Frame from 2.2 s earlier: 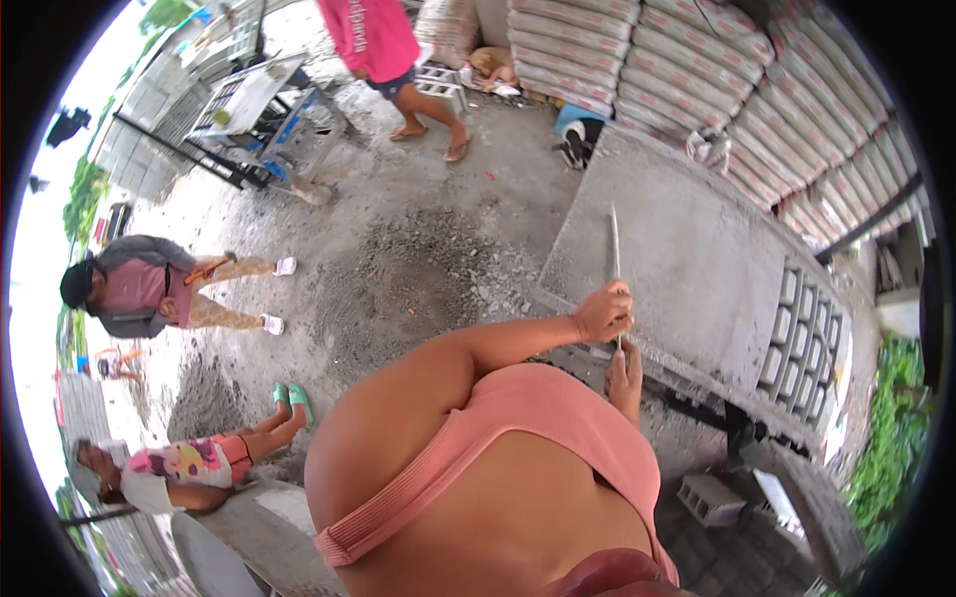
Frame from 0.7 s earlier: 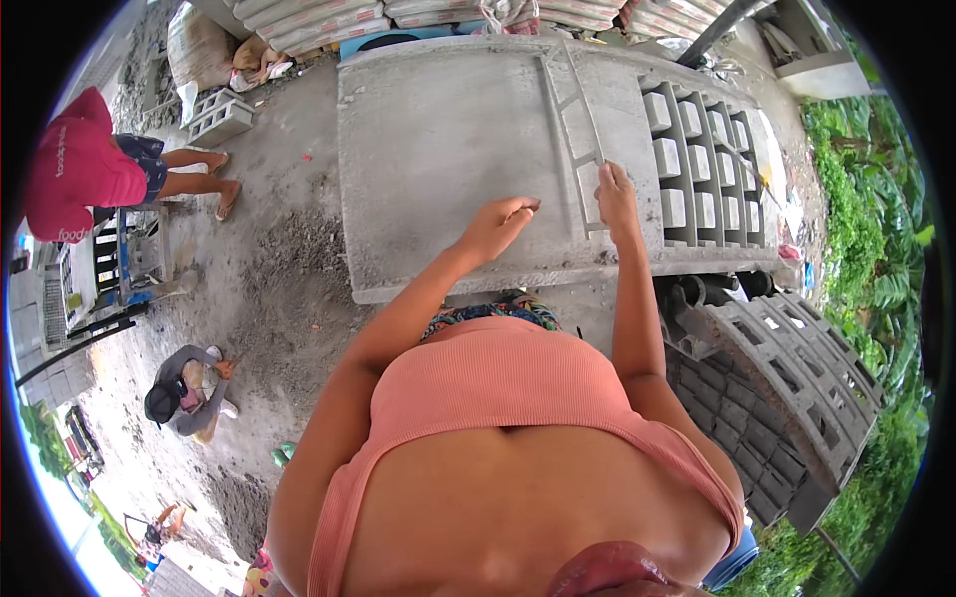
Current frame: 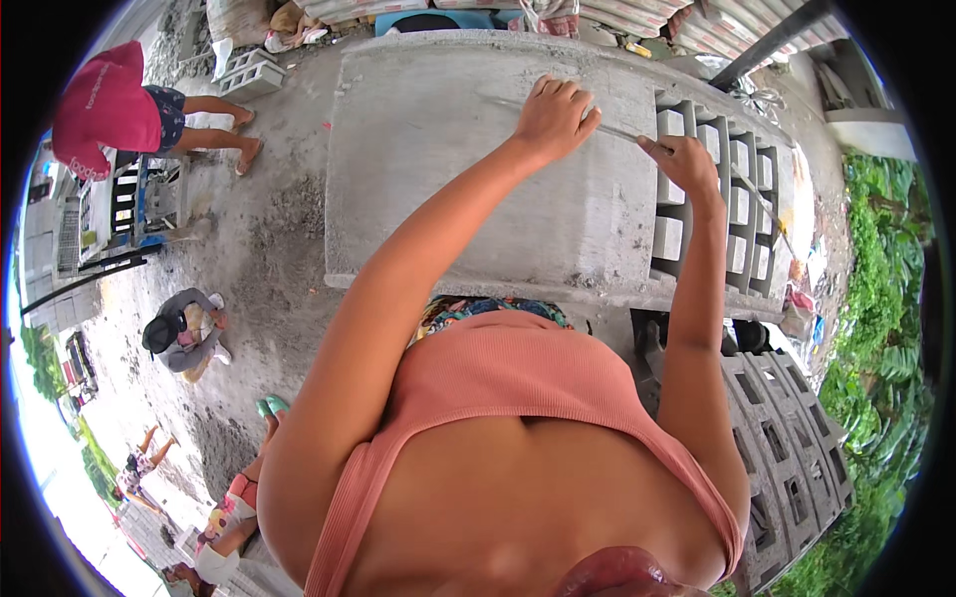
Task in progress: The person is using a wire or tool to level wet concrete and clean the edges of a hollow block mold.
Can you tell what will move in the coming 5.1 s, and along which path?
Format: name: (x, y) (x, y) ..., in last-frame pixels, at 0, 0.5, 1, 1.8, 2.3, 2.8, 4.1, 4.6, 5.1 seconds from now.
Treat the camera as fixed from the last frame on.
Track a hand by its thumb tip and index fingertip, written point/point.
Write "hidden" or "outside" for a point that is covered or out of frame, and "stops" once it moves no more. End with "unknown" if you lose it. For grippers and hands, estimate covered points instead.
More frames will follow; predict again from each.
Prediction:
ladder-shaped metal scraper frame: (627, 136) (628, 141) (700, 150) (704, 145) (680, 127) (654, 114) (628, 100) (616, 96) (544, 111)
left hand: (593, 114)/(578, 109) (582, 110)/(551, 134) (674, 112)/(643, 122) (690, 108)/(662, 114) (662, 97)/(634, 107) (615, 81)/(592, 95) (581, 77)/(561, 97) (571, 72)/(548, 95) (488, 96)/(470, 117)
right hand: (642, 140)/(662, 158) (674, 137)/(683, 158) (806, 224)/(783, 209) (790, 203)/(783, 208) (782, 199)/(771, 204) (764, 172)/(749, 175) (764, 162)/(752, 175) (747, 155)/(735, 168) (676, 129)/(664, 141)

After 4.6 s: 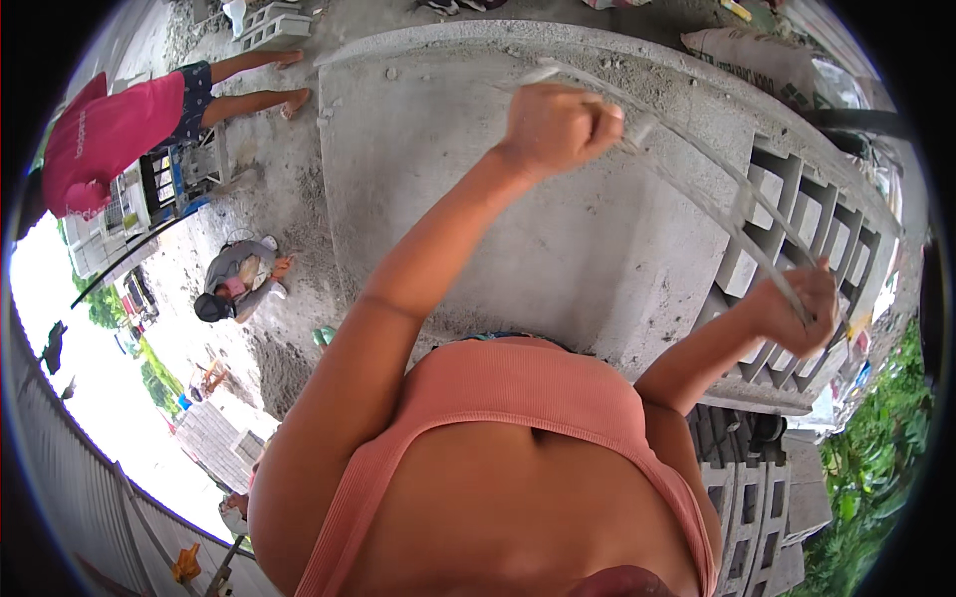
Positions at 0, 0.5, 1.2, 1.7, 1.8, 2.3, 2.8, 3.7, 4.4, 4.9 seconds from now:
ladder-shaped metal scraper frame: (693, 166) (582, 166) (455, 292) (438, 289) (436, 279) (446, 290) (425, 288) (423, 277) (425, 266) (428, 302)
left hand: (630, 113)/(591, 137) (500, 139)/(480, 162) (376, 303)/(387, 318) (398, 274)/(400, 286) (401, 269)/(401, 277) (402, 271)/(392, 287) (398, 272)/(392, 285) (393, 261)/(388, 276) (402, 248)/(395, 267) (397, 284)/(395, 293)
right hand: (835, 315)/(812, 319) (765, 229)/(743, 238) (501, 237)/(538, 252) (453, 306)/(484, 285) (448, 290)/(481, 274) (459, 291)/(497, 286) (420, 293)/(436, 285) (416, 283)/(433, 275) (421, 275)/(437, 266) (427, 299)/(441, 299)

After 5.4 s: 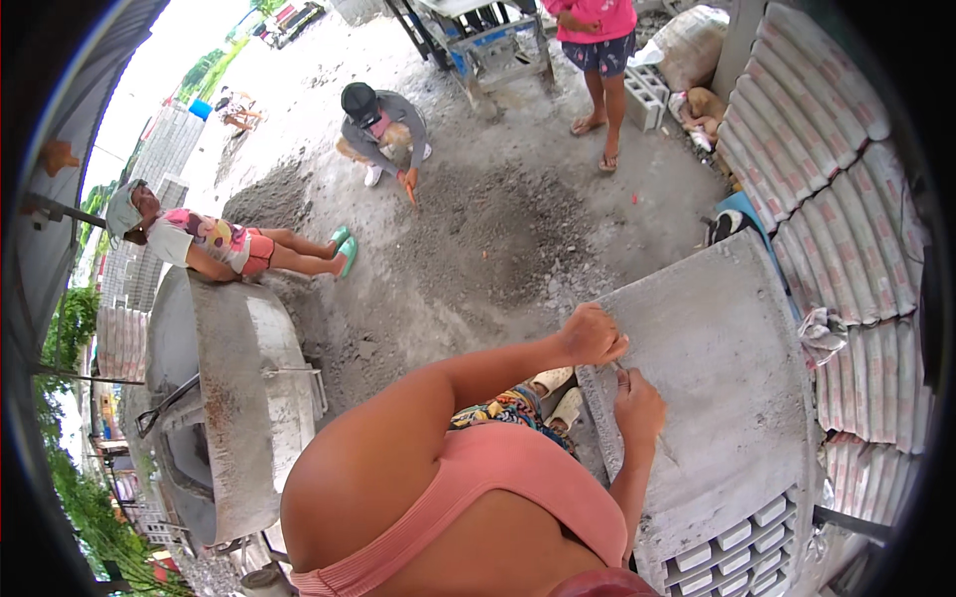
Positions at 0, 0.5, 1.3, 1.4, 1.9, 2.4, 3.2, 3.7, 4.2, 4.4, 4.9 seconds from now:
ladder-shaped metal scraper frame: (623, 376) (640, 385) (644, 378) (647, 378) (645, 383) (649, 397) (637, 387) (644, 391) (661, 398) (689, 395) (699, 417)
left hand: (619, 338)/(600, 343) (633, 330)/(612, 331) (636, 336)/(614, 333) (641, 337)/(618, 333) (639, 333)/(617, 335) (639, 329)/(624, 336) (630, 344)/(609, 341) (635, 337)/(614, 338) (658, 337)/(629, 338) (693, 339)/(663, 340) (692, 356)/(668, 350)
right hand: (624, 374)/(630, 386) (682, 584)/(699, 547) outside/(718, 544) outside/(715, 542) (723, 467)/(691, 423) (643, 403)/(516, 358) (677, 453)/(657, 411) (704, 450)/(707, 453) (735, 476)/(718, 451) (744, 492)/(720, 485) (741, 496)/(713, 506)

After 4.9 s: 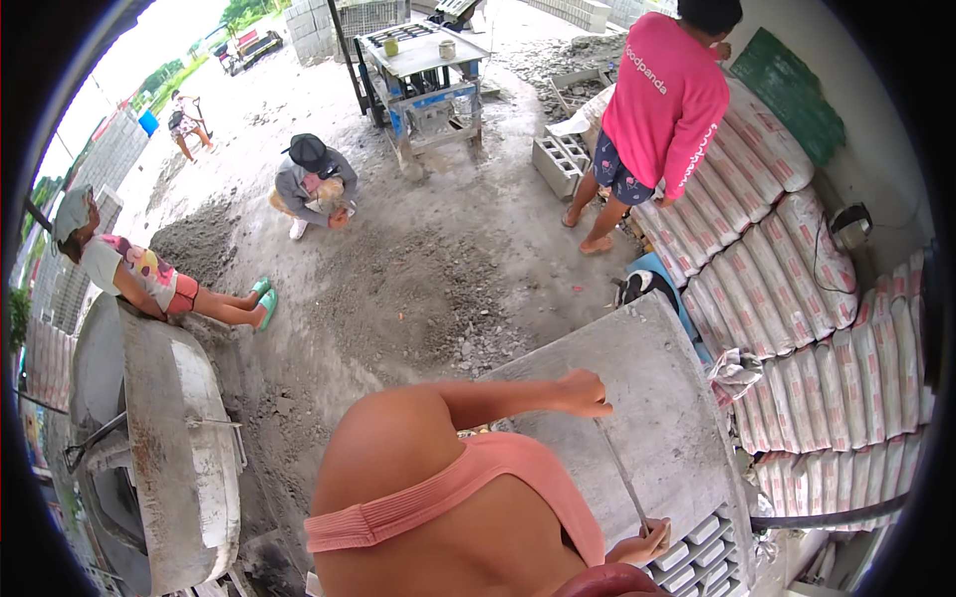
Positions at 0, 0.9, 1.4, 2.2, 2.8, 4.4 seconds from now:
ladder-shaped metal scraper frame: (617, 460) (699, 486) (707, 544) (710, 528) (704, 511) (705, 506)
left hand: (605, 407)/(582, 404) (691, 440)/(670, 439) (715, 502)/(696, 495) (715, 482)/(692, 473) (708, 474)/(683, 464) (708, 474)/(678, 459)
right hand: (670, 521)/(644, 534) (723, 567)/(733, 557) outside outside outside outside

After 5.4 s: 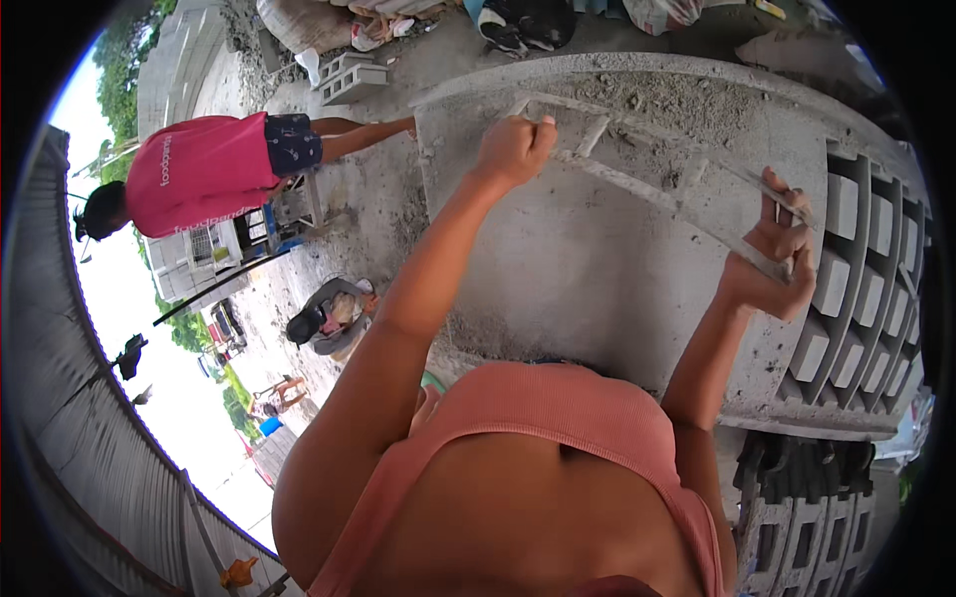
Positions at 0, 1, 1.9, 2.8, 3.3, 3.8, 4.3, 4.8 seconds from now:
ladder-shaped metal scraper frame: (665, 169) (678, 185) (696, 193) (497, 201) (559, 288) (545, 325) (541, 364) (550, 394)
left hand: (554, 117)/(534, 158) (571, 123)/(543, 161) (571, 124)/(545, 163) (403, 173)/(408, 196) (477, 291)/(482, 313) (515, 320)/(518, 329) (507, 357)/(511, 364) (522, 377)/(520, 386)
right hand: (811, 265)/(780, 249) (823, 301)/(798, 287) (850, 339)/(819, 309) (608, 224)/(600, 238) (717, 260)/(696, 242) (556, 344)/(562, 322) (551, 380)/(555, 362) (570, 409)/(544, 398)

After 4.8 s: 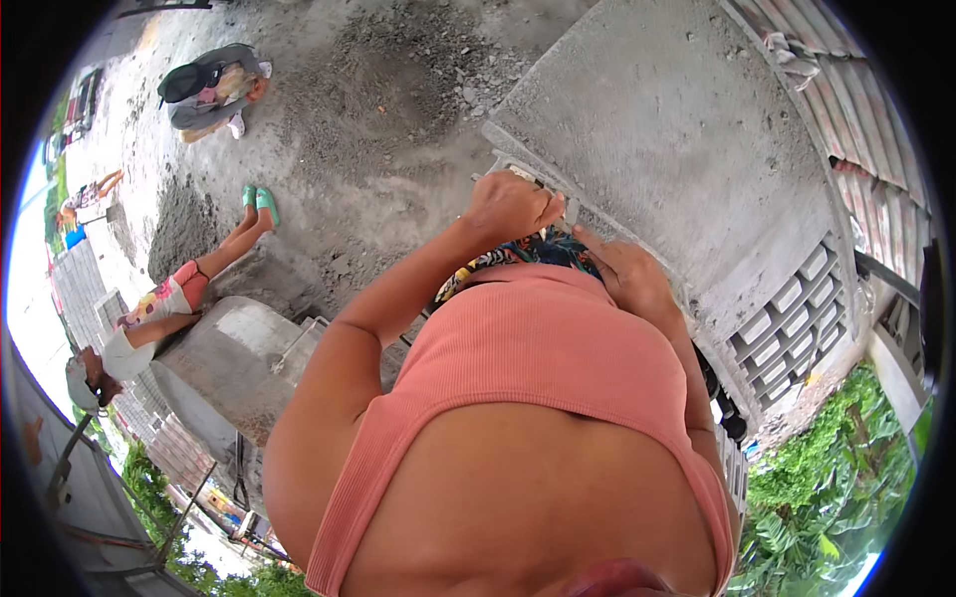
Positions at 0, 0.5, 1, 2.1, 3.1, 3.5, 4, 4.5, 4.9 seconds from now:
ladder-shaped metal scraper frame: (583, 231) (593, 235) (661, 246) (667, 285) (692, 295) (631, 201) (652, 269) (593, 188) (655, 243)
left hand: (558, 196)/(531, 209) (585, 201)/(552, 211) (618, 205)/(587, 215) (608, 220)/(583, 223) (665, 229)/(637, 230) (568, 127)/(537, 139) (633, 204)/(592, 205) (528, 120)/(504, 131) (603, 176)/(579, 180)
right hand: (596, 258)/(579, 231) (614, 266)/(602, 232) (771, 304)/(779, 289) (774, 397)/(761, 389) (794, 393)/(789, 388) (749, 289)/(730, 278) (722, 366)/(712, 364) (692, 286)/(682, 287) (760, 351)/(760, 352)

